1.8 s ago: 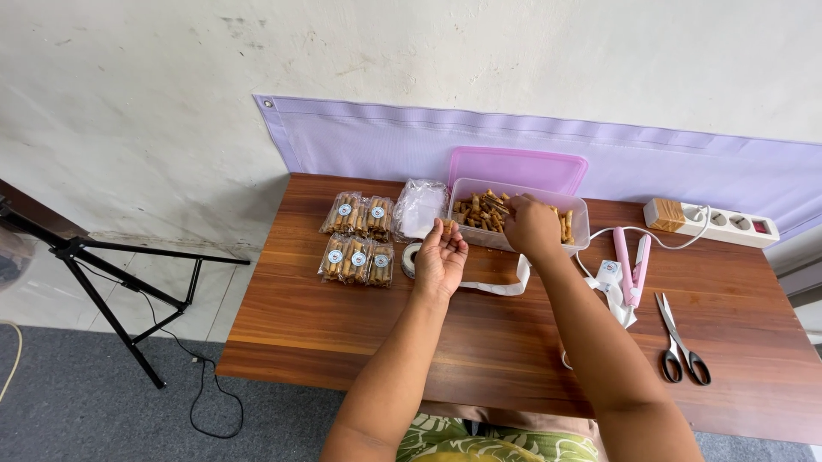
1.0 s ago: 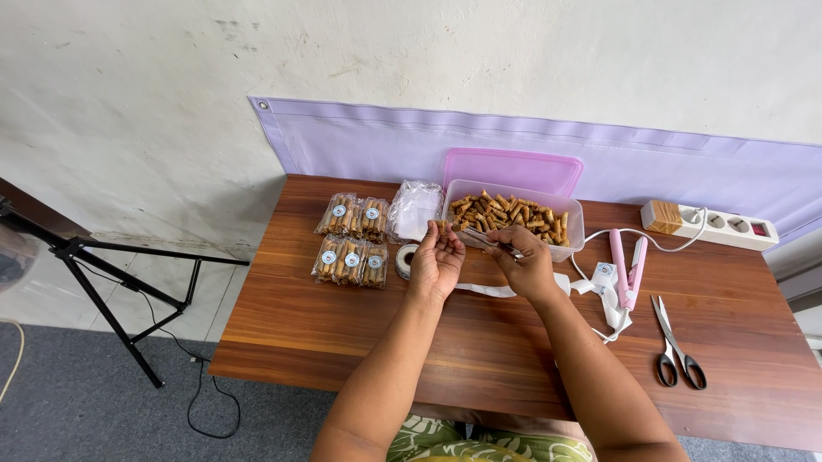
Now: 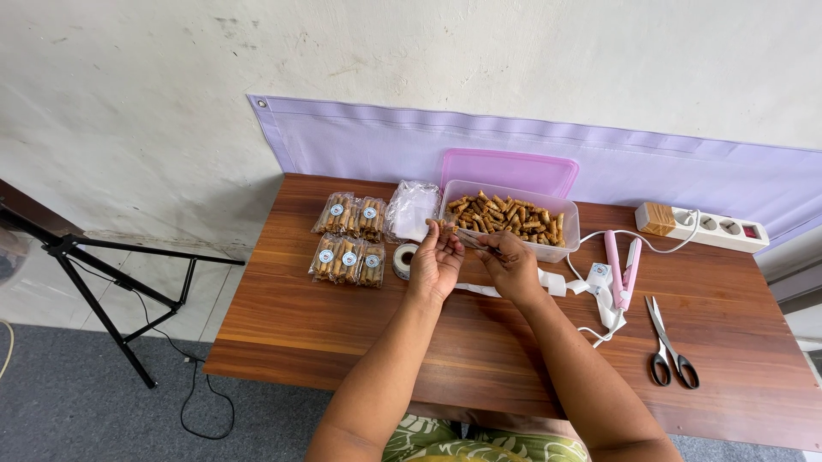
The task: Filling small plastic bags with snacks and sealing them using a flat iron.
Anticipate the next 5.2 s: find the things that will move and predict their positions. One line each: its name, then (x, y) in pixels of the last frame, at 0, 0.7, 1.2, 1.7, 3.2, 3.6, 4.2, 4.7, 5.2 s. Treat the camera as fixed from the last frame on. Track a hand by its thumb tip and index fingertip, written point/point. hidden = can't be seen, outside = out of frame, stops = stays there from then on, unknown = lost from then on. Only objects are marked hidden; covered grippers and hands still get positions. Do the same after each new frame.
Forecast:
left hand: (429, 219)/(442, 224) (439, 220)/(445, 223) (438, 222)/(443, 225) (438, 222)/(442, 224) (451, 223)/(452, 228) (445, 223)/(448, 227) (456, 226)/(451, 230) (439, 219)/(441, 231) (441, 224)/(441, 232)
right hand: (476, 248)/(479, 237) (480, 248)/(480, 240) (481, 250)/(482, 241) (486, 249)/(486, 240) (495, 255)/(491, 245) (490, 248)/(489, 238) (488, 246)/(489, 238) (486, 248)/(485, 240) (481, 249)/(482, 241)

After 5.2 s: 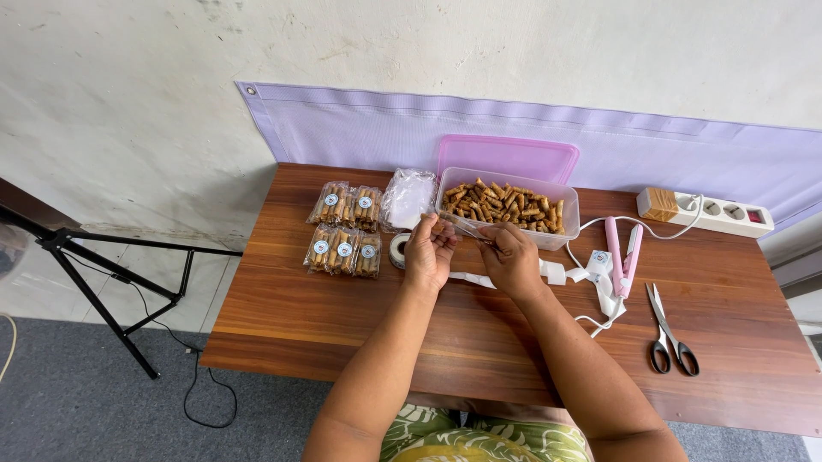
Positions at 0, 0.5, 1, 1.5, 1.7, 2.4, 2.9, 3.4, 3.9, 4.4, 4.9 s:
left hand: (436, 213)/(436, 221) (445, 211)/(437, 221) (440, 208)/(443, 215) (445, 209)/(450, 213) (446, 209)/(451, 213) (443, 212)/(439, 216) (452, 212)/(446, 216) (453, 212)/(448, 215) (454, 210)/(450, 215) (450, 210)/(445, 216) (462, 215)/(454, 215)

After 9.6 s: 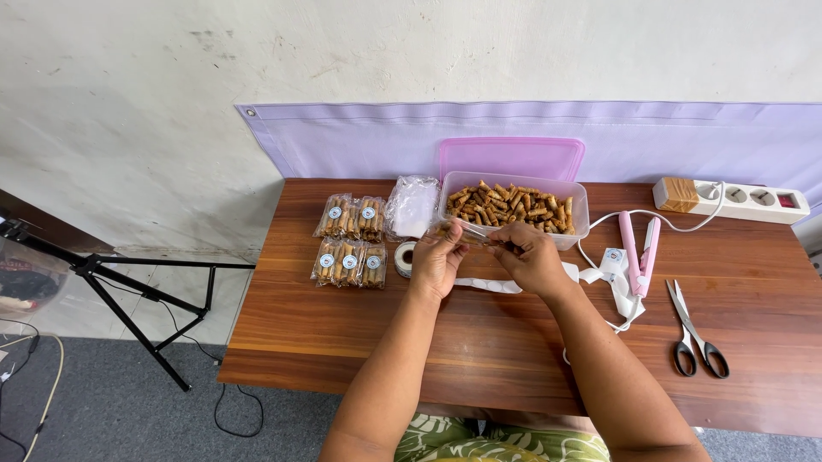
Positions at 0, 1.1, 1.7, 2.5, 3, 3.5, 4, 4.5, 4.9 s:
small metal tongs: (485, 240) (493, 243) (489, 240) (488, 238) (546, 222) (551, 217) (526, 200) (545, 198) (509, 212)
left hand: (459, 225)/(453, 224) (443, 220)/(451, 219) (431, 216)/(445, 218) (446, 219)/(452, 219) (436, 217)/(435, 218) (438, 219)/(439, 219) (440, 222)/(439, 224) stops
right hand: (493, 247)/(492, 236) (502, 249)/(498, 243) (494, 244)/(493, 235) (491, 245)/(492, 237) (532, 221)/(537, 211) (546, 222)/(550, 209) (528, 216)/(528, 208) (552, 211)/(553, 205) (516, 220)/(516, 215)

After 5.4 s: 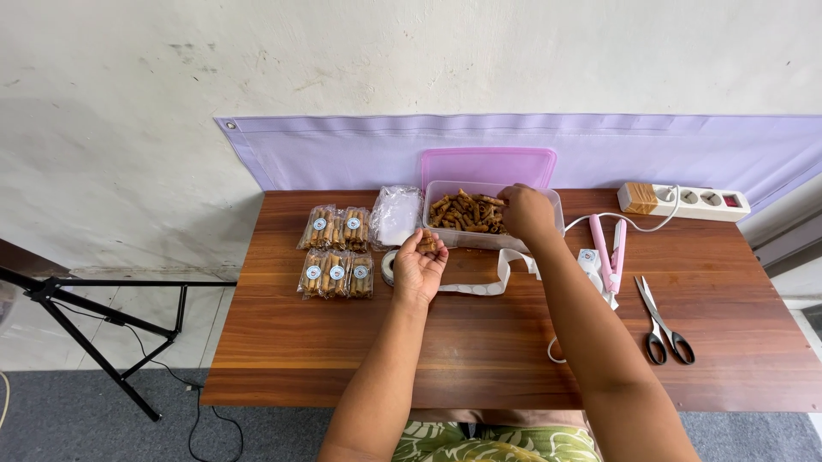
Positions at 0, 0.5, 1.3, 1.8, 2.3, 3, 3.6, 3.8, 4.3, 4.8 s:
small clear plastic snack bag: (428, 243) (429, 240) (426, 233) (431, 232) (428, 232) (418, 232) stops
small metal tongs: (498, 201) (509, 210) (481, 228) (505, 200) (496, 219) (518, 243) (492, 238) (476, 257) (537, 235) (489, 249)
clear plastic tub of snack rolls: (492, 214) (492, 214) (492, 214) (492, 214) (494, 217) (495, 244) stops
left hand: (422, 228)/(424, 233) (429, 236)/(426, 231) (423, 231)/(421, 228) (431, 232)/(426, 229) (423, 231)/(421, 226) (412, 228)/(410, 220) (407, 228)/(408, 223) stops
right hand: (504, 210)/(501, 201) (514, 223)/(514, 210) (490, 235)/(484, 235) (515, 210)/(513, 204) (501, 225)/(502, 218) (529, 253)/(525, 242) (497, 244)/(496, 240) (487, 259)/(481, 256) (548, 242)/(546, 236) (500, 254)/(496, 248)

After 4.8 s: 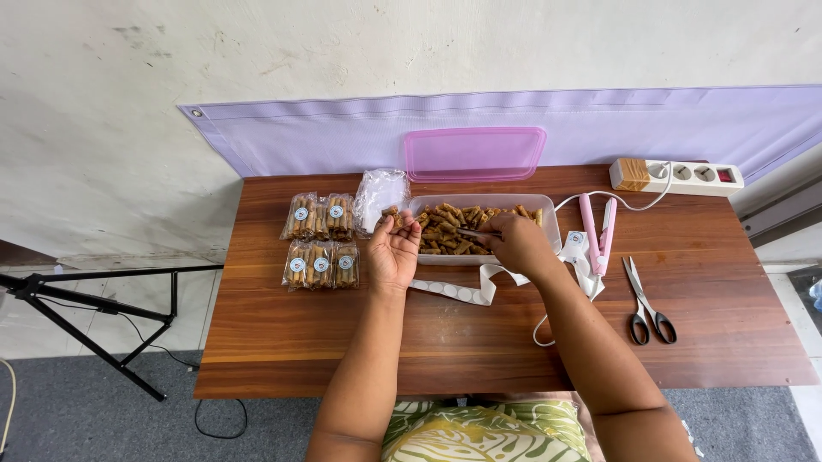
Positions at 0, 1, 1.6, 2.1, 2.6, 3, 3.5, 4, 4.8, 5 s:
small clear plastic snack bag: (399, 218) (399, 220) (413, 223) (415, 222) (421, 224) (410, 220) stops
small metal tongs: (475, 235) (492, 235) (498, 221) (488, 225) (486, 229) (517, 222) (488, 228) (467, 226) (483, 221) (486, 225)
left hand: (391, 216)/(391, 216) (391, 216)/(391, 216) (415, 224)/(408, 210) (417, 226)/(413, 209) (418, 227)/(415, 210) (404, 219)/(404, 207) stops
right hand: (486, 241)/(482, 233) (504, 241)/(500, 238) (504, 232)/(503, 220) (502, 234)/(499, 226) (495, 240)/(492, 227) (515, 235)/(512, 221) (490, 236)/(491, 228) (483, 234)/(477, 232) (495, 231)/(491, 226) (499, 230)/(495, 227)

